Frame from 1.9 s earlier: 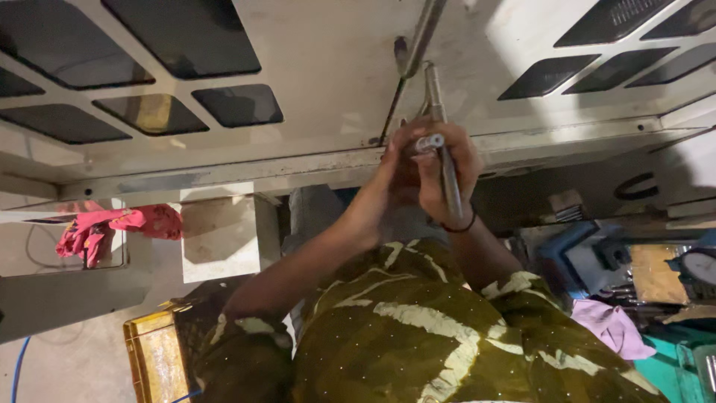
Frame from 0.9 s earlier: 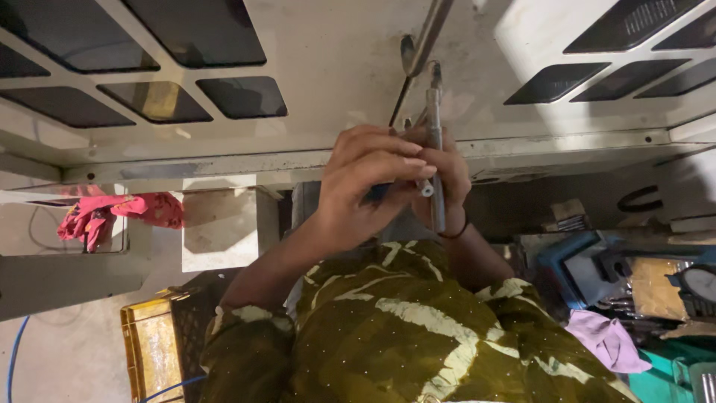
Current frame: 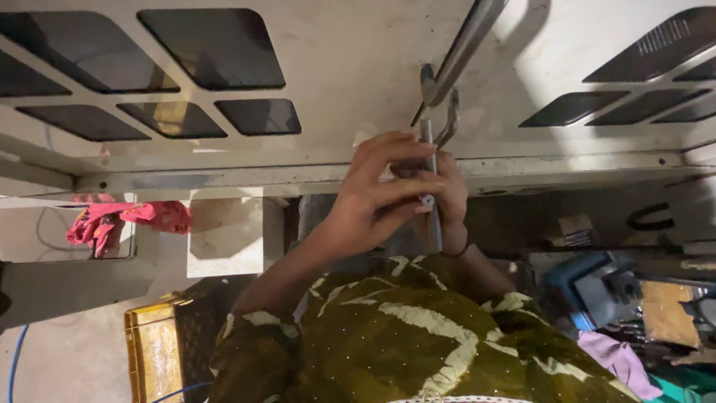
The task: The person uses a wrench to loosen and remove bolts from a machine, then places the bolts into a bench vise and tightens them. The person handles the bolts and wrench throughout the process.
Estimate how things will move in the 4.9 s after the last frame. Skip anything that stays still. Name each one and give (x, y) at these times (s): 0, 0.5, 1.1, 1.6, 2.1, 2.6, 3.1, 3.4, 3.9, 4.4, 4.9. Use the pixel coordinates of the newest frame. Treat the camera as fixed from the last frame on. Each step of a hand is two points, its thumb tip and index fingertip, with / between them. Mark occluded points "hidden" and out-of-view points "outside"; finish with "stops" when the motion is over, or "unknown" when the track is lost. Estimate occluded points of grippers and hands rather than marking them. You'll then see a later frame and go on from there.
steel shaft with one dark end: (425, 199) (419, 209) (414, 189) (416, 198) (411, 195) (417, 200) (407, 167) (409, 158) (347, 149) (351, 165) (414, 124)
machined steel shaft: (432, 185) (425, 195) (427, 214) (419, 220) (417, 214) (424, 217) (430, 190) (425, 192) (459, 197) (464, 187) (472, 184)
left hand: (423, 208)/(439, 185) (423, 221)/(425, 196) (410, 195)/(425, 180) (422, 213)/(424, 181) (417, 209)/(413, 188) (425, 219)/(431, 187) (414, 189)/(434, 181) (406, 186)/(431, 170) (368, 151)/(378, 150) (354, 154)/(382, 164) (424, 111)/(458, 128)
right hand: (395, 183)/(403, 165) (389, 191)/(390, 174) (403, 201)/(401, 182) (394, 205)/(392, 180) (395, 202)/(388, 190) (401, 209)/(394, 187) (416, 196)/(417, 173) (410, 198)/(407, 187) (473, 207)/(437, 190) (505, 176)/(443, 185) (486, 174)/(455, 171)

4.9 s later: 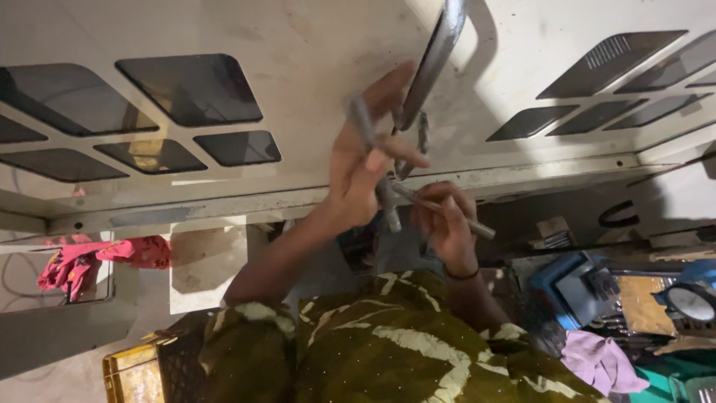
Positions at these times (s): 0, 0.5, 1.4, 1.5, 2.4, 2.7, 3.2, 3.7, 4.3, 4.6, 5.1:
steel shaft with one dark end: (375, 162) (422, 140) (410, 128) (391, 133) (67, 172) (26, 171) (20, 164) stops
machined steel shaft: (442, 210) (467, 187) (462, 183) (451, 196) (334, 170) (261, 102) hidden hidden (219, 6) (205, 14) (210, 16)
sliding machine door with long handle: (213, 112) (217, 107) (212, 135) (200, 133) outside outside outside outside outside outside outside
left hand: (381, 153)/(419, 162) (425, 124)/(431, 150) (414, 125)/(418, 132) (401, 122)/(407, 133) (43, 176)/(116, 160) outside/(53, 148) outside/(59, 142) outside/(49, 141) stops
right hand: (454, 200)/(424, 198) (463, 177)/(443, 174) (447, 164)/(432, 173) (439, 179)/(425, 184) (339, 171)/(326, 163) (283, 93)/(267, 88) (210, 9)/(202, 11) outside outside outside outside

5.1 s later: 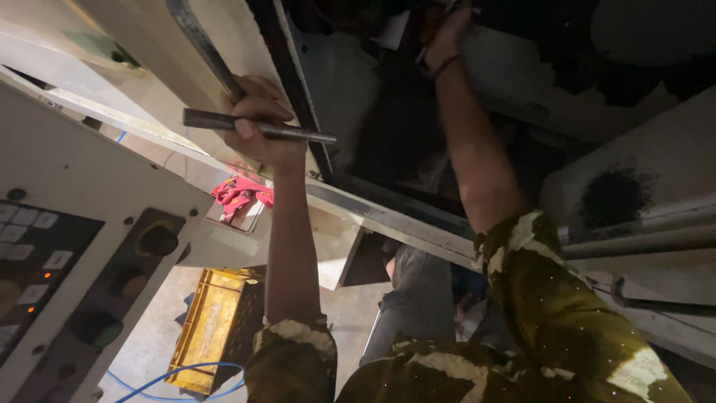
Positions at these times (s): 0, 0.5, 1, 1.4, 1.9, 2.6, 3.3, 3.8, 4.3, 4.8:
steel shaft with one dark end: (258, 128) (255, 125) (264, 125) (259, 125) (254, 118) (255, 117) (256, 110) (302, 110) (561, 224) (707, 307)
machined steel shaft: (434, 36) hidden hidden hidden (421, 1) (421, 1) (421, 1) hidden hidden hidden
shiny steel shaft: hidden hidden (461, 23) (456, 23) (442, 20) (444, 20) (438, 24) (688, 207) outside (678, 298)
sliding machine door with long handle: (168, 76) (164, 73) (179, 66) (171, 60) (165, 56) (166, 51) (166, 55) (213, 62) (407, 121) (491, 179)
sliding machine door with short handle: (660, 282) (660, 282) (660, 282) (660, 282) (660, 282) (660, 282) (660, 282) outside outside outside
left hand: (236, 123)/(280, 117) (235, 122)/(277, 114) (244, 122)/(285, 114) (235, 124)/(280, 118) (229, 112)/(275, 108) (225, 109)/(274, 106) (232, 101)/(274, 100) (278, 96)/(319, 110) (574, 203)/(590, 198) outside
right hand: outside outside (443, 23)/(447, 15) (441, 34)/(447, 18) (430, 31)/(438, 10) (429, 29)/(436, 10) (428, 39)/(437, 17) (652, 188)/(654, 152) outside (659, 287)/(655, 281)

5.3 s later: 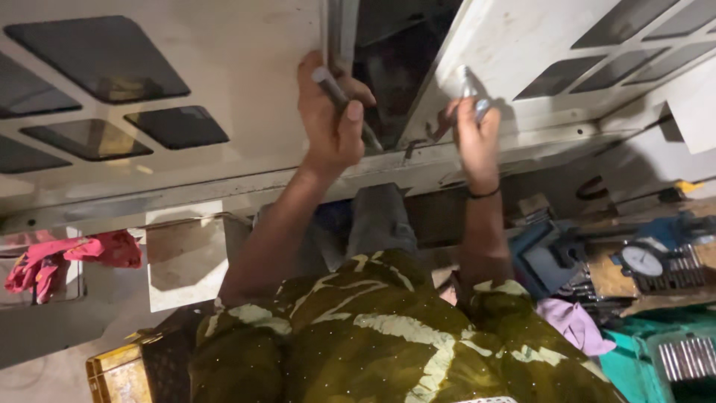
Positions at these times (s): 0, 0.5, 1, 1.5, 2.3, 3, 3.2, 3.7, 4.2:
steel shaft with one dark end: (347, 110) (417, 145) (466, 88) hidden hidden hidden hidden hidden hidden
shiny steel shaft: (479, 110) (605, 60) (655, 55) (705, 50) (696, 95) stops
sliding machine door with long handle: (157, 101) (269, 114) stops
sliding machine door with short handle: (565, 62) (626, 59) (635, 76) (709, 25) (679, 64) (700, 49) (702, 50) (695, 48) (695, 43)
left hand: (356, 102)/(365, 98) (421, 137)/(422, 111) (476, 99)/(455, 105) (415, 10)/(425, 16) unknown
right hand: (465, 95)/(449, 112) (610, 61)/(583, 70) (676, 32)/(669, 49) (710, 40)/outside (700, 80)/(706, 69) (696, 82)/(700, 68) (691, 84)/(698, 70) (697, 77)/(702, 65) (695, 78)/(698, 66)

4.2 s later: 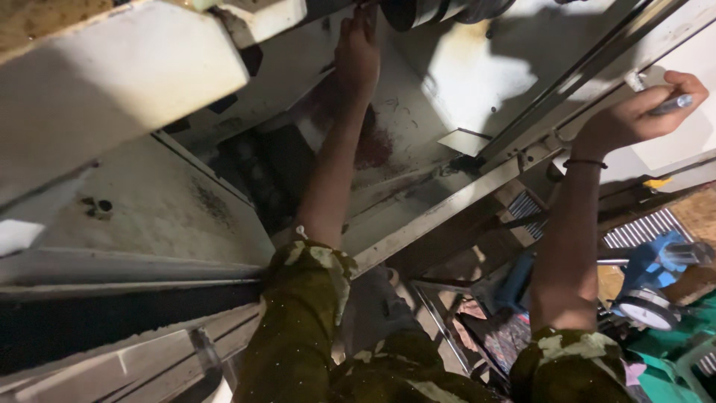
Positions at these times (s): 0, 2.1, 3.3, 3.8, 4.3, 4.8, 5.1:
shiny steel shaft: (666, 107) (654, 129) (404, 161) (331, 210) (305, 226) outside outside
sliding machine door with long handle: (129, 364) (129, 364) outside (10, 320) (11, 309) (58, 233) (58, 233)
sliding machine door with short handle: (660, 62) (645, 103) (500, 122) (429, 153) (410, 166) (437, 66) (437, 66)
left hand: (367, 20)/(359, 7) (370, 29)/(365, 26) (248, 254)/(213, 233) (229, 248)/(236, 205) (229, 245)/(232, 203) outside outside
right hand: (664, 93)/(666, 80) (652, 112)/(647, 105) (382, 134)/(404, 142) (314, 187)/(325, 180) (286, 196)/(294, 193) outside outside

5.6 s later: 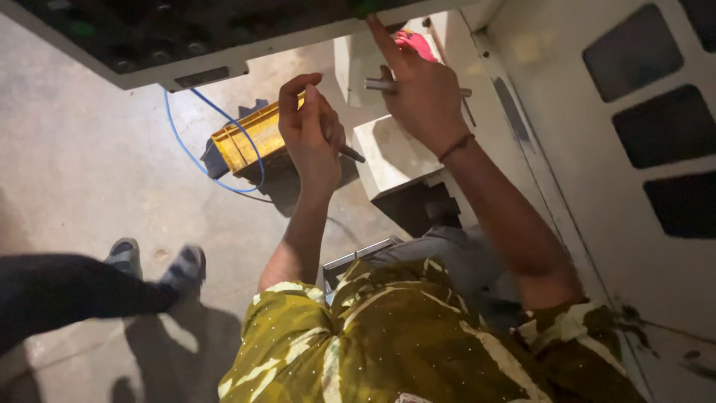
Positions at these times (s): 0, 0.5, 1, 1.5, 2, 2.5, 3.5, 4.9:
shiny steel shaft: (408, 88) (689, 237) outside outside outside outside outside outside
steel shaft with dark middle: (341, 147) (640, 210) outside outside outside outside outside outside
left hand: (311, 90)/(318, 80) (670, 86)/(714, 117) outside outside outside outside outside outside
right hand: (387, 74)/(375, 18) (664, 201)/(649, 192) outside outside outside outside outside outside

